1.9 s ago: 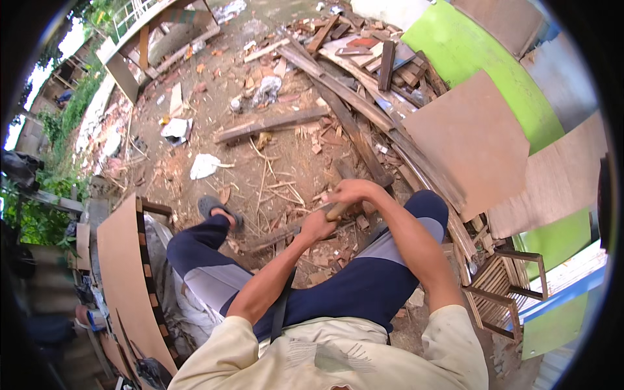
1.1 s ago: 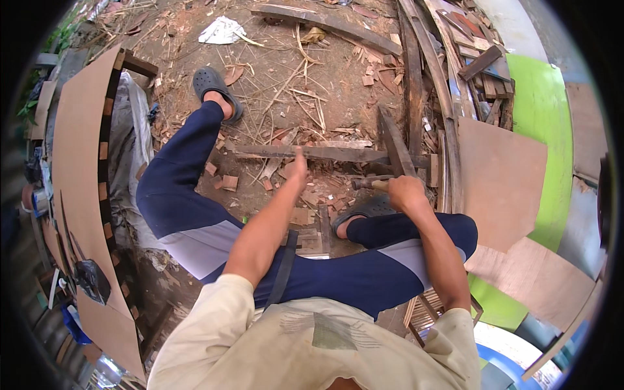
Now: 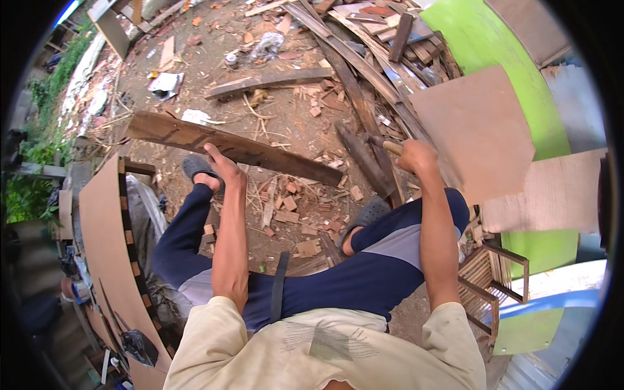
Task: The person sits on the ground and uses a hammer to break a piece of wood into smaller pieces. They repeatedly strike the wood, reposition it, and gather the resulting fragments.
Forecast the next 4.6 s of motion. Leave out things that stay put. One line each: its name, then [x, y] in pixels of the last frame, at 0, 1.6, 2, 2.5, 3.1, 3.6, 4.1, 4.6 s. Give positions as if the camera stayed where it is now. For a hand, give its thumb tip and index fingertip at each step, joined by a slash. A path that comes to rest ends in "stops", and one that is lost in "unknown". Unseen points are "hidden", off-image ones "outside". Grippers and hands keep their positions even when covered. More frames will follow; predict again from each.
claw hammer with wooden handle: [391, 146] [391, 97] [374, 90] [359, 99] [352, 90] [334, 89] [331, 85] [350, 107]
long brown wooden plank: [239, 149] [281, 63] [291, 73] [282, 81] [263, 83] [261, 86] [267, 91] [271, 99]
left hand: [207, 145]/[213, 141] [287, 85]/[280, 77] [292, 94]/[281, 81] [287, 103]/[271, 84] [276, 102]/[264, 86] [274, 104]/[265, 94] [279, 113]/[269, 104] [284, 120]/[279, 111]
right hand: [402, 161]/[406, 156] [390, 126]/[394, 123] [375, 117]/[384, 109] [357, 127]/[372, 99] [345, 118]/[368, 78] [331, 121]/[348, 83] [329, 123]/[348, 72] [337, 135]/[358, 104]

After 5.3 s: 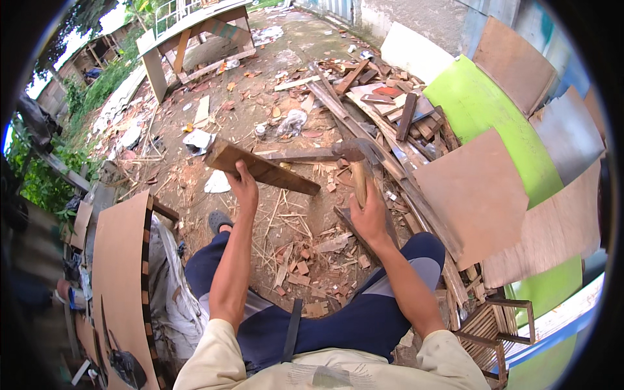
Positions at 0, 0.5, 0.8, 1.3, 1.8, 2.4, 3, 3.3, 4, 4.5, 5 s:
claw hammer with wooden handle: [359, 175] [377, 174] [407, 187] [408, 210] [388, 229] [377, 233] [379, 234] [367, 239] [390, 227] [391, 218] [370, 246]
long brown wooden plank: [263, 170] [299, 182] [325, 216] [334, 236] [313, 252] [316, 255] [314, 259] [312, 260] [317, 255] [321, 246] [316, 256]
left hand: [238, 161]/[231, 155] [299, 138]/[297, 137] [348, 161]/[342, 170] [352, 216]/[338, 214] [317, 263]/[306, 240] [327, 259]/[317, 237] [325, 263]/[317, 242] [325, 265]/[318, 242] [324, 262]/[317, 239] [329, 257]/[318, 234] [317, 268]/[312, 242]
right hand: [352, 196]/[365, 178] [372, 194]/[383, 178] [398, 204]/[410, 193] [400, 227]/[411, 216] [386, 243]/[394, 230] [378, 244]/[383, 228] [373, 247]/[380, 240] [362, 250]/[369, 244] [381, 240]/[386, 237] [381, 231]/[387, 227] [363, 255]/[369, 252]

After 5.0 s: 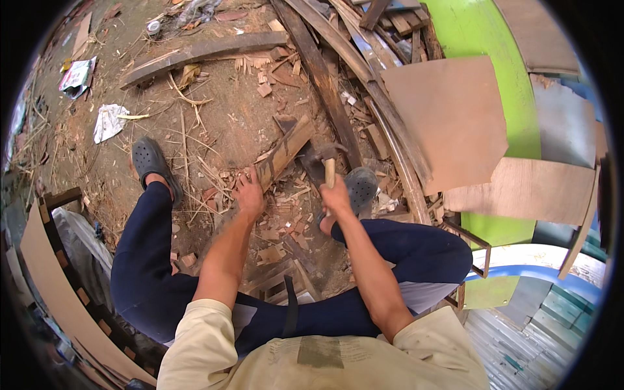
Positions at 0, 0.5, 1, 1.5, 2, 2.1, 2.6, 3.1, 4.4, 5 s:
claw hammer with wooden handle: [330, 171] [326, 170] [325, 179] [326, 174] [317, 174] [329, 165] [344, 169] [346, 170] [354, 187] [355, 188]
long brown wooden plank: [256, 183] [253, 183] [252, 183] [254, 184] [254, 184] [254, 185] [255, 185] [254, 183] [268, 180] [257, 191]
left hand: [261, 198]/[249, 166] [255, 202]/[244, 167] [258, 204]/[245, 170] [259, 203]/[246, 170] [257, 199]/[245, 167] [257, 201]/[245, 169] [256, 202]/[244, 169] [257, 204]/[242, 170] [272, 190]/[260, 168] [270, 186]/[257, 176]
right hand: [323, 186]/[328, 178] [320, 186]/[325, 176] [318, 191]/[324, 180] [319, 189]/[326, 179] [314, 191]/[322, 177] [322, 181]/[329, 170] [333, 182]/[338, 178] [331, 181]/[341, 178] [346, 202]/[349, 198] [348, 209]/[356, 198]

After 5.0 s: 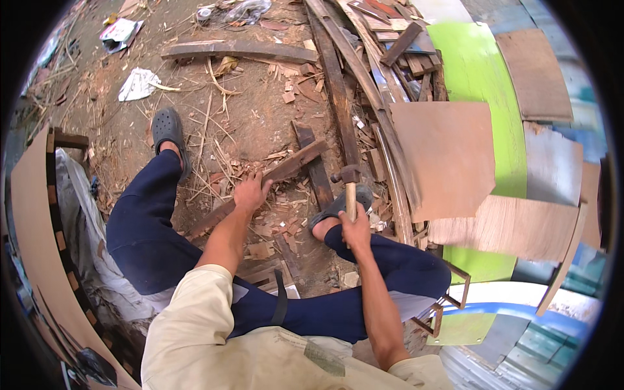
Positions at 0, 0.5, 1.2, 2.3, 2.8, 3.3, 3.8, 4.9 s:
claw hammer with wooden handle: [351, 195] [322, 185] [326, 189] [320, 188] [317, 190] [316, 192] [326, 180] [312, 189]
left hand: [272, 183]/[260, 173] [272, 194]/[259, 179] [265, 197]/[255, 181] [267, 197]/[257, 180] [267, 196]/[256, 180] [266, 194]/[255, 178] [263, 204]/[244, 170] [266, 211]/[250, 170]
right hand: [342, 213]/[350, 206] [313, 193]/[321, 193] [315, 190]/[317, 198] [317, 189]/[317, 193] [312, 195]/[314, 200] [304, 195]/[307, 199] [318, 185]/[319, 187] [307, 195]/[310, 196]

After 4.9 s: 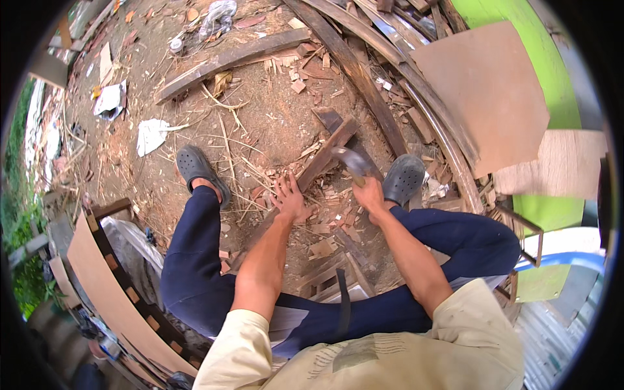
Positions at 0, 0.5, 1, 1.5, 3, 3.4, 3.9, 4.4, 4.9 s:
claw hammer with wooden handle: [358, 174] [355, 167] [356, 163] [361, 162] [361, 169] [359, 167] [364, 158] [421, 197] [442, 193]
long brown wooden plank: [295, 187] [288, 189] [282, 192] [279, 197] [287, 197] [285, 192] [288, 196] [298, 191] [313, 199]
left hand: [318, 209]/[288, 173] [318, 209]/[291, 175] [321, 209]/[292, 174] [321, 209]/[293, 175] [324, 212]/[295, 177] [322, 209]/[293, 176] [322, 206]/[292, 174] [308, 175]/[292, 170] [319, 198]/[298, 175]
right hand: [354, 182]/[358, 181] [353, 178]/[358, 176] [353, 173]/[357, 174] [348, 166]/[351, 170] [360, 172]/[366, 174] [357, 174]/[366, 179] [365, 174]/[370, 172] [425, 220]/[436, 213] [440, 218]/[452, 212]

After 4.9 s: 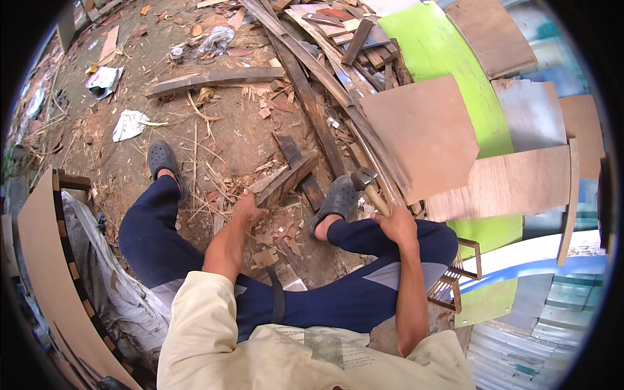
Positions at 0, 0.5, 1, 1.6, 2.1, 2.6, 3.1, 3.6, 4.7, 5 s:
claw hammer with wooden handle: [374, 196] [384, 187] [381, 202] [343, 203] [341, 204] [339, 198] [363, 188] [366, 198] [359, 197] [345, 191]
long brown wooden plank: [267, 195] [292, 203] [311, 192] [330, 188] stops
short dark wooden board: [298, 171] [298, 171] [298, 171] [291, 176] [276, 172] [247, 136] [294, 163] [313, 180] [319, 193] [318, 192]
left hand: [266, 213]/[250, 191] [282, 219]/[273, 201] [292, 209]/[283, 196] [278, 165]/[297, 154] [259, 153]/[276, 149] [218, 152]/[214, 128] [306, 201]/[286, 198] [333, 204]/[298, 201] [312, 171]/[293, 177] [305, 159]/[294, 162]
right hand: [373, 215]/[384, 213] [381, 203]/[390, 203] [378, 215]/[390, 217] [352, 219]/[351, 219] [348, 220]/[347, 221] [345, 214]/[345, 212] [366, 209]/[364, 205] [364, 210]/[372, 210] [359, 213]/[367, 207] [354, 205]/[358, 195]

